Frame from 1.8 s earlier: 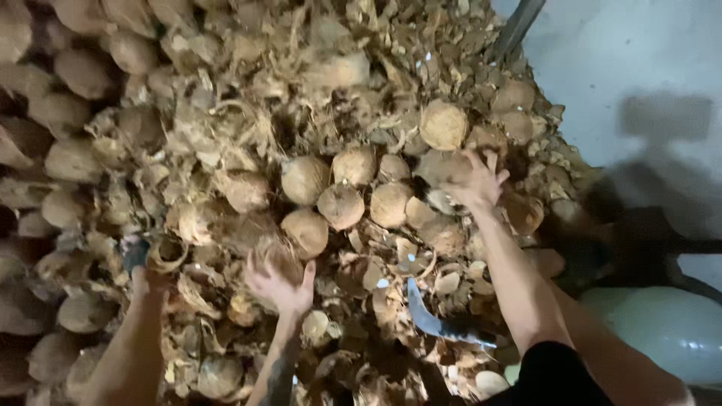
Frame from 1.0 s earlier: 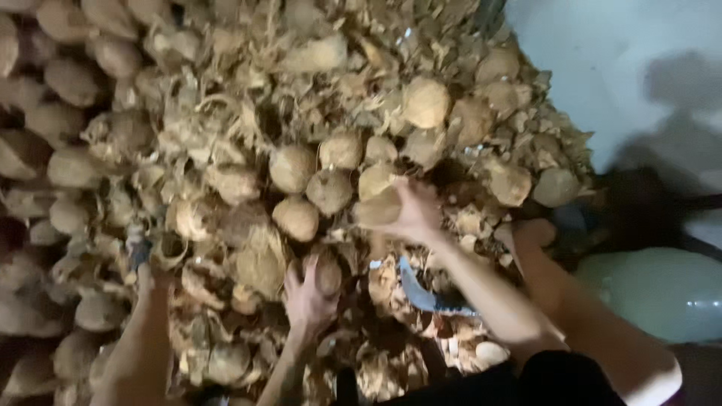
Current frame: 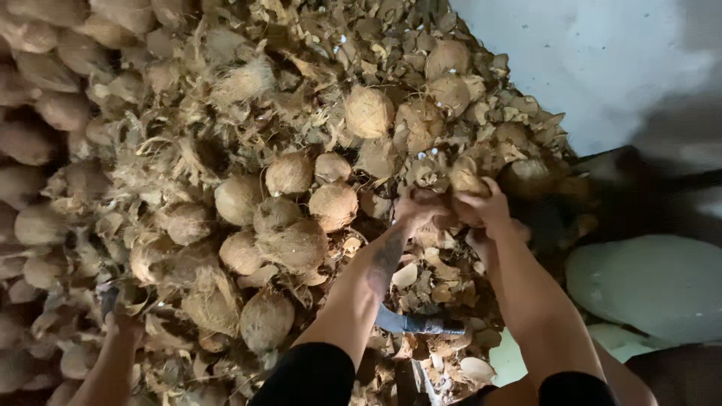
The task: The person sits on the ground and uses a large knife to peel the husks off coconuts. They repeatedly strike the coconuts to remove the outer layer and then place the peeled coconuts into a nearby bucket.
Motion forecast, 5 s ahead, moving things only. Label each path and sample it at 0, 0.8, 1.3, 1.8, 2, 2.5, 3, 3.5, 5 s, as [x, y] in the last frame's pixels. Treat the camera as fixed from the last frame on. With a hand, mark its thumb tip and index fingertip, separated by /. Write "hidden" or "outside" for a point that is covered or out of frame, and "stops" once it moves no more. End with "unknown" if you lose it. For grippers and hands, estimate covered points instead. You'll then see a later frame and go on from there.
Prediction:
pale fibrous coconut: [369, 112] [369, 112] [369, 112] [369, 112] [376, 108] [340, 157] [304, 194] [271, 193] [271, 193]
hairy brown coconut: [298, 245] [283, 234] [291, 239] [300, 245] [300, 245] [300, 245] [300, 245] hidden hidden
white-flecked coconut: hidden hidden hidden hidden hidden [410, 173] [379, 214] stops
left hand: [458, 211]/[426, 195] [255, 367]/[218, 333] [124, 295]/[82, 283] [258, 184]/[240, 163] [370, 118]/[357, 89] [343, 178]/[343, 135] [340, 178]/[319, 165] [409, 172]/[386, 126] [466, 230]/[445, 201]
right hand: [453, 191]/[480, 177] [288, 280]/[266, 219] [235, 257]/[226, 225] [397, 146]/[392, 146] [415, 181]/[438, 159] [391, 195]/[429, 171] [377, 179]/[414, 167] [399, 138]/[431, 110] [444, 170]/[474, 149]

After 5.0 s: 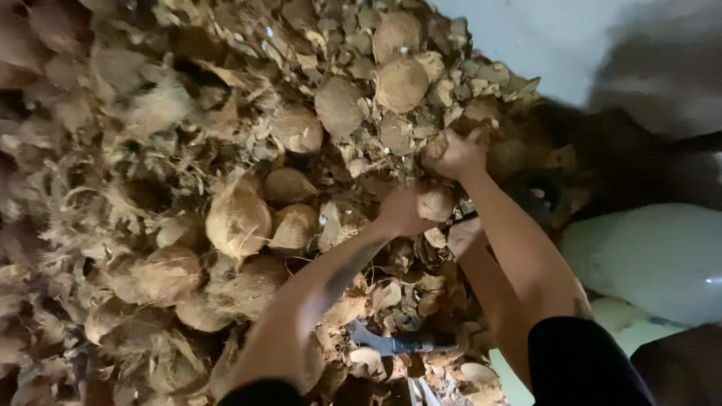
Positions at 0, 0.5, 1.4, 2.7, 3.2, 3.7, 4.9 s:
light brown coconut: [402, 85] [402, 85] [402, 85] [387, 89] [387, 195] [366, 182] [366, 182]
smooth brown coconut: [340, 107] [340, 107] [340, 107] [340, 107] [340, 107] [353, 97] hidden
round brown coconut: [297, 130] [297, 130] [297, 130] [301, 135] [334, 183] [341, 165] [300, 183]
small brown coconut: [434, 203] [436, 204] [190, 364] hidden hidden hidden hidden
rough tan coconut: [446, 150] [452, 158] [268, 317] hidden hidden hidden hidden
left hand: [443, 236]/[418, 202] [459, 233]/[420, 180] [216, 393]/[170, 346] [327, 158]/[319, 127] [360, 183]/[332, 151] [377, 109]/[325, 63] [315, 169]/[325, 156]
right hand: [412, 167]/[443, 136] [452, 160]/[452, 134] [279, 347]/[270, 293] [383, 117]/[383, 65] [375, 231]/[368, 179] [406, 160]/[378, 134] [370, 165]/[384, 148]

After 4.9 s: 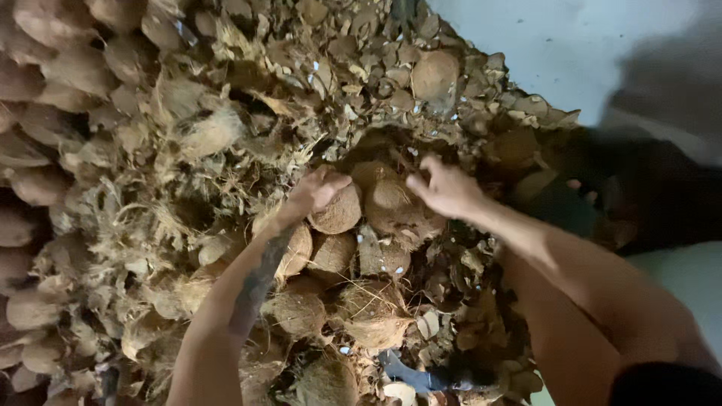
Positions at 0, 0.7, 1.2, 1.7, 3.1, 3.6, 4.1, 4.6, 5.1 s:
grey-green coconut: [524, 181] [524, 181] [524, 181] [524, 181] [524, 181] [524, 181] [524, 181] [526, 175] [421, 256]
dark brown coconut: hidden hidden hidden hidden hidden [509, 225] [503, 228] [412, 322] outside
large brown coconut: [435, 77] [423, 86] [364, 124] [294, 245] [252, 274] hidden hidden hidden hidden
round brown coconut: [335, 206] [318, 196] stops
reddish-tan coconut: [514, 149] [514, 149] [514, 149] [484, 145] [354, 237] [346, 244] stops
left hand: [350, 194]/[361, 181] [340, 175]/[330, 168] [370, 114]/[367, 98] [316, 265]/[306, 222] [272, 272]/[243, 243] [295, 264]/[260, 225] [463, 251]/[440, 228] [435, 321]/[429, 274] outside/[211, 358]
right hand: [407, 191]/[419, 175] [412, 114]/[419, 66] [438, 132]/[451, 71] [473, 177]/[493, 118] [393, 264]/[402, 234] [487, 238]/[527, 212] [485, 255]/[514, 223] [504, 196]/[519, 152] [429, 294]/[425, 228]

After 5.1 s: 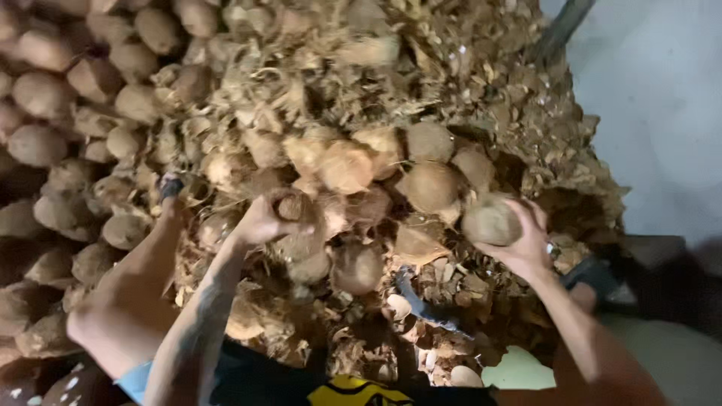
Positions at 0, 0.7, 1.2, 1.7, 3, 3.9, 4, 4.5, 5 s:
large curved knife: [420, 307] [420, 307] [420, 307] [420, 307] [424, 290] [380, 285] [365, 293] [330, 287] [303, 248]
round tan coconut: hidden hidden hidden hidden [255, 283] [256, 251] [264, 272] [276, 272] [289, 298]
grey-green coconut: [492, 222] [391, 208] [403, 194] [401, 211] stops
dark brown coconut: [293, 211] [238, 250] [210, 204] stops
left hand: [326, 237]/[316, 205] [259, 248]/[236, 222] [231, 205]/[202, 182] [218, 196]/[197, 177] [250, 276]/[259, 279] [215, 243]/[259, 236] [233, 249]/[266, 245] [246, 255]/[277, 251] [273, 270]/[302, 264]
right hand: [479, 253]/[504, 206] [385, 238]/[405, 180] [398, 218]/[413, 170] [395, 245]/[416, 191] [444, 328]/[454, 319] [388, 333]/[398, 335] [357, 335]/[365, 343] [326, 308]/[337, 324] [292, 296]/[303, 295]

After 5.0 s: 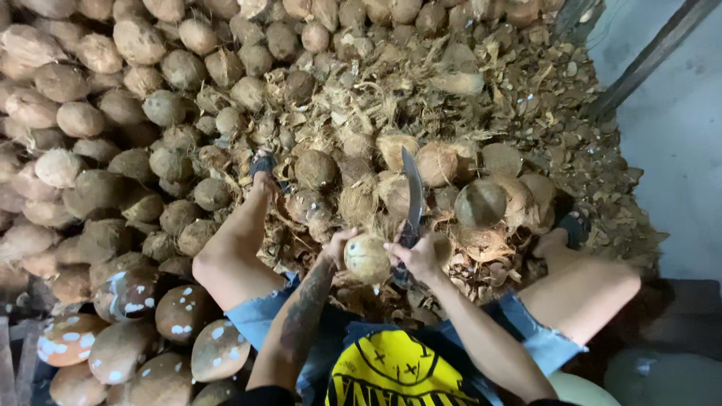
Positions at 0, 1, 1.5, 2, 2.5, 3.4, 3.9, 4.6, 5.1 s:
large curved knife: [412, 203] [457, 98] [420, 89] [406, 260] [386, 278] [384, 265] [420, 307] [412, 283] [403, 275]
round tan coconut: [368, 258] [359, 231] [352, 225] [344, 228] [350, 243] [351, 233] [353, 233] [355, 246] [350, 235]
left hand: [363, 229]/[381, 234] [341, 219]/[364, 216] [331, 219]/[349, 199] [319, 216]/[322, 218] [336, 225]/[350, 226] [333, 219]/[351, 221] [335, 216]/[348, 215] [336, 215]/[358, 219] [325, 219]/[341, 219]
right hand: [386, 246]/[396, 247] [433, 107]/[439, 111] [397, 116]/[411, 107] [402, 300]/[406, 303] [391, 327]/[400, 331] [389, 319]/[393, 332] [398, 327]/[405, 333] [407, 318]/[411, 327] [395, 321]/[398, 320]

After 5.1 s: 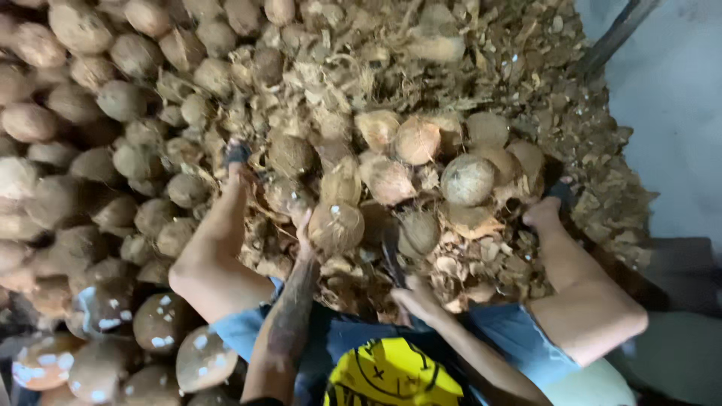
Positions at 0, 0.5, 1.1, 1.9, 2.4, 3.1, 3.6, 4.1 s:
large curved knife: [394, 262] [388, 264] [382, 261] [428, 244] [400, 257] [461, 334] [469, 287] [409, 259]
round tan coconut: [336, 227] [338, 230] [338, 231] [354, 228] [356, 233] [356, 229] [361, 230] [358, 236]
left hand: [308, 214]/[325, 211] [312, 216]/[335, 211] [306, 206]/[328, 203] [345, 215]/[340, 205] [340, 226]/[340, 207] [342, 214]/[342, 206] [340, 220]/[348, 206] [343, 221]/[348, 213]
right hand: [391, 308]/[394, 306] [394, 308]/[394, 301] [396, 314]/[403, 311] [409, 294]/[414, 298] [411, 308]/[415, 316] [399, 310]/[405, 302] [408, 306]/[411, 307] [414, 307]/[422, 302]

